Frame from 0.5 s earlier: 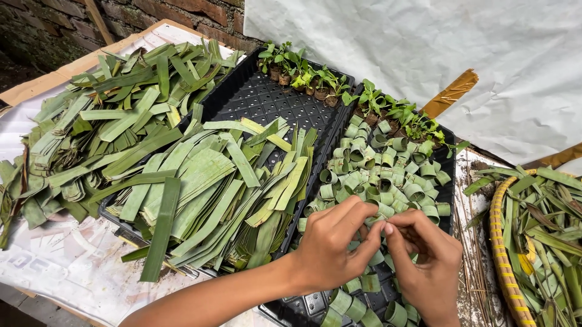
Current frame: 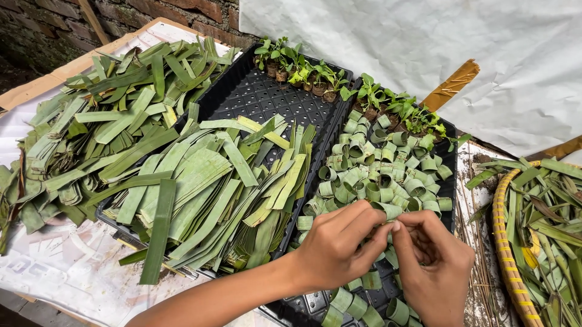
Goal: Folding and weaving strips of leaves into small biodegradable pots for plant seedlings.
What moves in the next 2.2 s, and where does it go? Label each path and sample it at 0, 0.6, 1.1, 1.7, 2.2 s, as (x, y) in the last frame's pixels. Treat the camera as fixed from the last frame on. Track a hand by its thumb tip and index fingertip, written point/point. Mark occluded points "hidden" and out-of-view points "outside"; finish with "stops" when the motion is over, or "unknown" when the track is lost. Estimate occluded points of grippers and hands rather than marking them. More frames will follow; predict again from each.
left hand: (390, 224)/(381, 232) (382, 219)/(385, 229) (380, 216)/(394, 224) (377, 208)/(381, 199) (375, 209)/(377, 201)
right hand: (396, 225)/(392, 235) (385, 238)/(387, 212) (383, 237)/(383, 212) (383, 216)/(389, 206) (380, 220)/(381, 206)

